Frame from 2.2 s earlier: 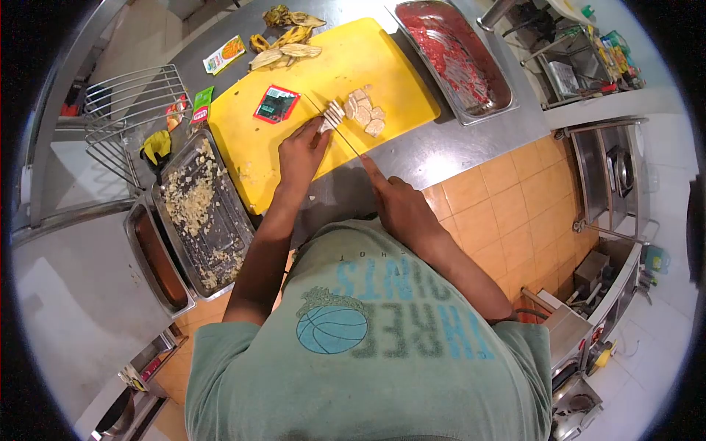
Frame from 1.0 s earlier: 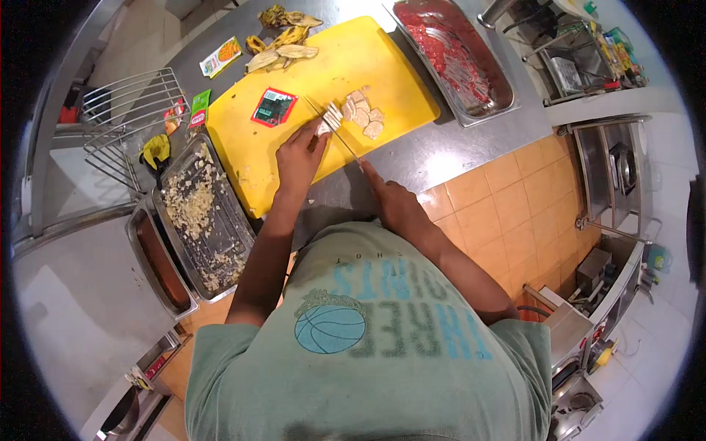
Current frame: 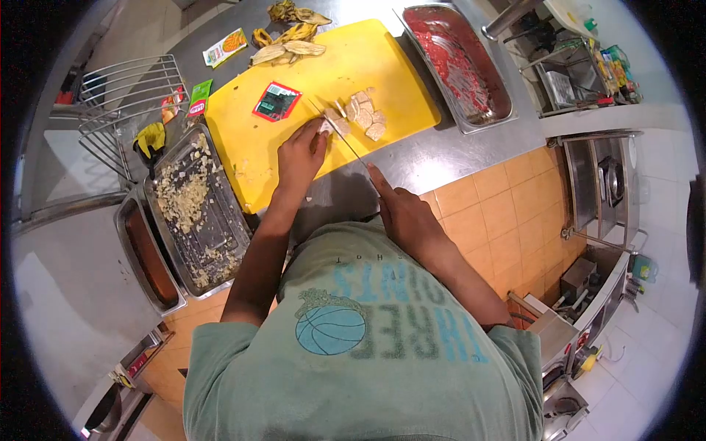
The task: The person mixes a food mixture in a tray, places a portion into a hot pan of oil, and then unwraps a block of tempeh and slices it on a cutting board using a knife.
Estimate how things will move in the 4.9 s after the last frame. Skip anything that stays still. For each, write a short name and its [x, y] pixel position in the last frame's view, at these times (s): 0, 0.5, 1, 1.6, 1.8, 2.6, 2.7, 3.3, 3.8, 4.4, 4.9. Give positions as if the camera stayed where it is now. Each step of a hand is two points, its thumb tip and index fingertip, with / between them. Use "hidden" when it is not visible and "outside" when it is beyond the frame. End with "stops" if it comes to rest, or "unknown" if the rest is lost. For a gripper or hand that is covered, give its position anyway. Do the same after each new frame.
kitchen knife: [349, 144] [347, 151] [349, 150] [350, 149] [340, 152] [341, 153] [339, 152] [331, 157] [334, 155] [344, 160] [335, 161]
block of tempeh: [325, 127] [323, 127] [324, 128] [323, 127] [315, 130] stops
left hand: [323, 135]/[321, 119] [323, 134]/[319, 122] [323, 134]/[320, 121] [325, 137]/[318, 123] [317, 139]/[312, 120] [315, 139]/[310, 125] [315, 139]/[310, 125] [313, 139]/[309, 127] stops
right hand: [385, 205]/[376, 167] [380, 218]/[370, 177] [380, 212]/[372, 172] [376, 205]/[369, 169] [365, 211]/[359, 173] [366, 210]/[363, 174] [366, 205]/[360, 172] [360, 214]/[354, 176] [359, 208]/[352, 172] [373, 220]/[363, 184] [369, 218]/[357, 185]

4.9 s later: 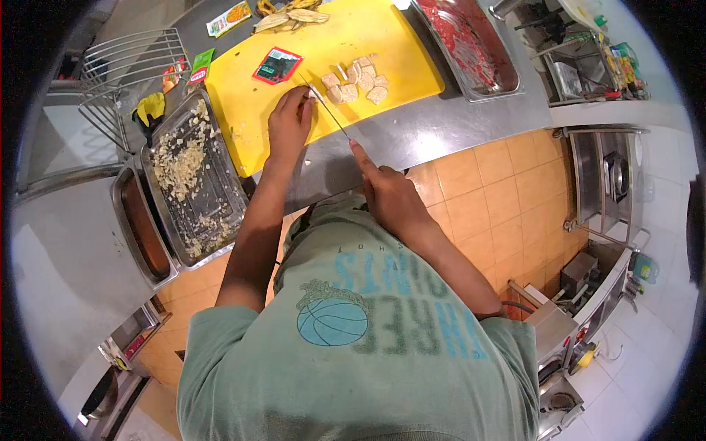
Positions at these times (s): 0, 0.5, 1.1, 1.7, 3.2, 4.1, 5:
kitchen knife: [334, 119] [333, 117] [350, 121] [337, 121] [347, 121] [337, 121] [360, 143]
right hand: [369, 179]/[357, 144] [366, 178]/[356, 139] [381, 183]/[373, 141] [374, 181]/[362, 144] [378, 181]/[369, 142] [372, 182]/[360, 141] [397, 199]/[386, 163]

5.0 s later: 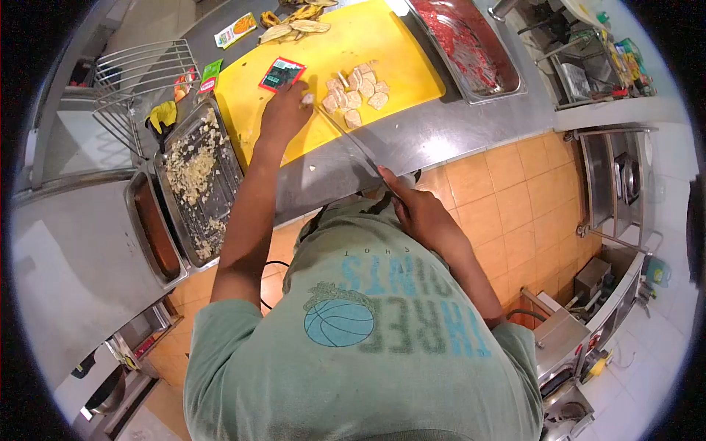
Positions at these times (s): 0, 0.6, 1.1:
kitchen knife: [360, 148] [343, 136] [342, 139]
left hand: [310, 104]/[305, 89] [311, 113]/[309, 107] [311, 115]/[307, 108]
right hand: [397, 202]/[385, 166] [380, 192]/[367, 156] [379, 198]/[365, 158]

